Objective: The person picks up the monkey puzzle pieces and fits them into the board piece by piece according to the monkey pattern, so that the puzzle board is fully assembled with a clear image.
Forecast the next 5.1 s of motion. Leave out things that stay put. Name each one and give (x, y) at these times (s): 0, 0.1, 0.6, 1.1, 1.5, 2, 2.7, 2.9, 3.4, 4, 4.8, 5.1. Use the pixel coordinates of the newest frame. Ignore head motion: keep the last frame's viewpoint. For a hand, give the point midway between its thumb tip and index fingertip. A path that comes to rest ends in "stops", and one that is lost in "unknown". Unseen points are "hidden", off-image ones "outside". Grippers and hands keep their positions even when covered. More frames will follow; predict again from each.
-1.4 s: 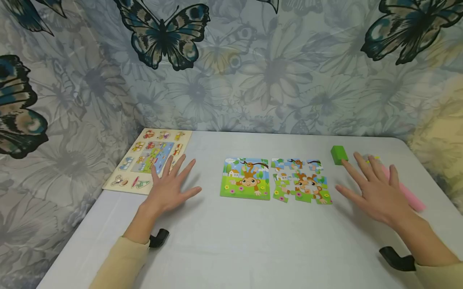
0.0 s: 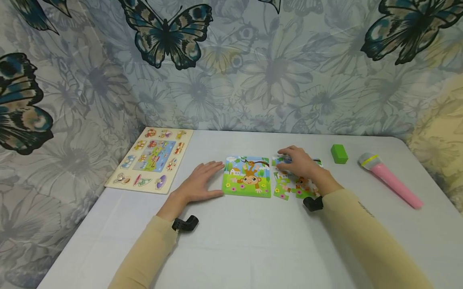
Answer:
puzzle corner piece with white cloud: (279, 161) (279, 162) (279, 160) (270, 159) (248, 162) (237, 162) (234, 162) stops
right hand: (284, 159) (283, 161) (282, 161) (276, 157) (253, 161) (242, 163) (239, 167) (238, 167) (244, 161) (280, 157) (245, 167) (243, 167)

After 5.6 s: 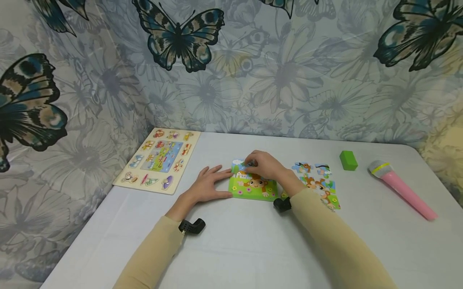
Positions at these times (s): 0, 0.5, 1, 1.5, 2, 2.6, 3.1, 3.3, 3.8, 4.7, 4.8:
puzzle edge piece with monkey tail: (302, 168) (302, 168) (302, 168) (302, 167) (302, 167) (293, 165) (269, 165) (263, 166) (256, 166) stops
right hand: (251, 168) (281, 158) (308, 163) (310, 167) (311, 165) (303, 161) (278, 160) (271, 161) (265, 163) (262, 169) (262, 169)

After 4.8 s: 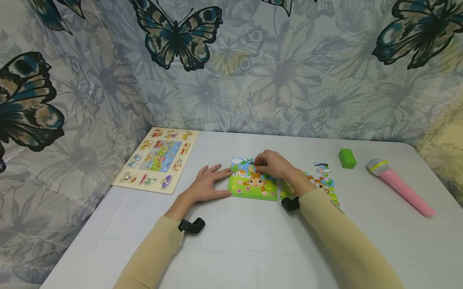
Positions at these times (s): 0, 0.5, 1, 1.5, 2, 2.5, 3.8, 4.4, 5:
puzzle corner piece with branch: (322, 168) (322, 168) (322, 168) (322, 168) (321, 167) (322, 167) (293, 164) (268, 163) (266, 165)
right hand: (261, 168) (269, 163) (304, 157) (324, 161) (327, 166) (328, 166) (300, 161) (275, 159) (273, 163)

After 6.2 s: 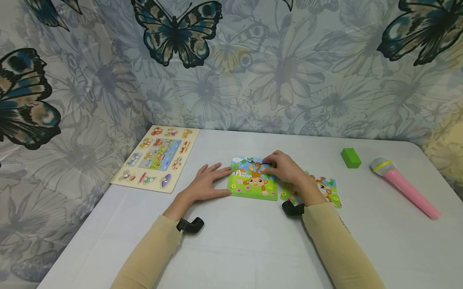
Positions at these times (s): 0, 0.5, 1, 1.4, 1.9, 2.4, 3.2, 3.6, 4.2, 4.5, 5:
puzzle edge piece with white house: (289, 181) (289, 181) (289, 181) (289, 181) (289, 181) (289, 180) (289, 180) (289, 180) (290, 179) (279, 176) (257, 171)
right hand: (269, 168) (268, 169) (269, 168) (277, 165) (288, 167) (297, 178) (298, 180) (299, 175) (300, 175) (289, 170) (265, 168)

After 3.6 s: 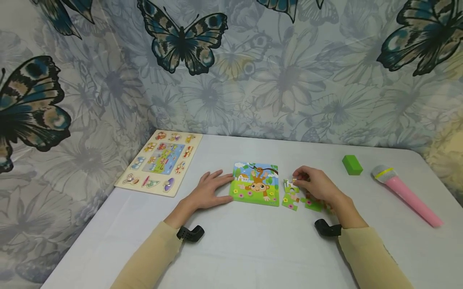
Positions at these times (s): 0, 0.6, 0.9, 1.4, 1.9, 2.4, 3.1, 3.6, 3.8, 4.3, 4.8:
puzzle edge piece with white house: (291, 185) (291, 185) (281, 181) (259, 176) (247, 178) (242, 178) stops
right hand: (300, 181) (302, 181) (291, 176) (267, 173) (256, 174) (251, 175) (250, 182) (248, 184) (247, 184) (257, 177) (283, 176)

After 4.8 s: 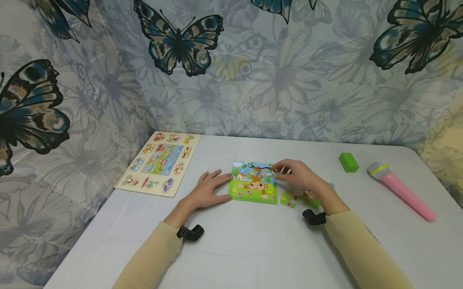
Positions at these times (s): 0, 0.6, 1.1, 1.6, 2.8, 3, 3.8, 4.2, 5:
puzzle piece with monkey face: (309, 185) (309, 185) (310, 184) (309, 181) (261, 176) (257, 176) (254, 177) stops
right hand: (280, 174) (309, 180) (313, 184) (314, 180) (269, 170) (264, 170) (259, 174) (258, 178) (267, 177)

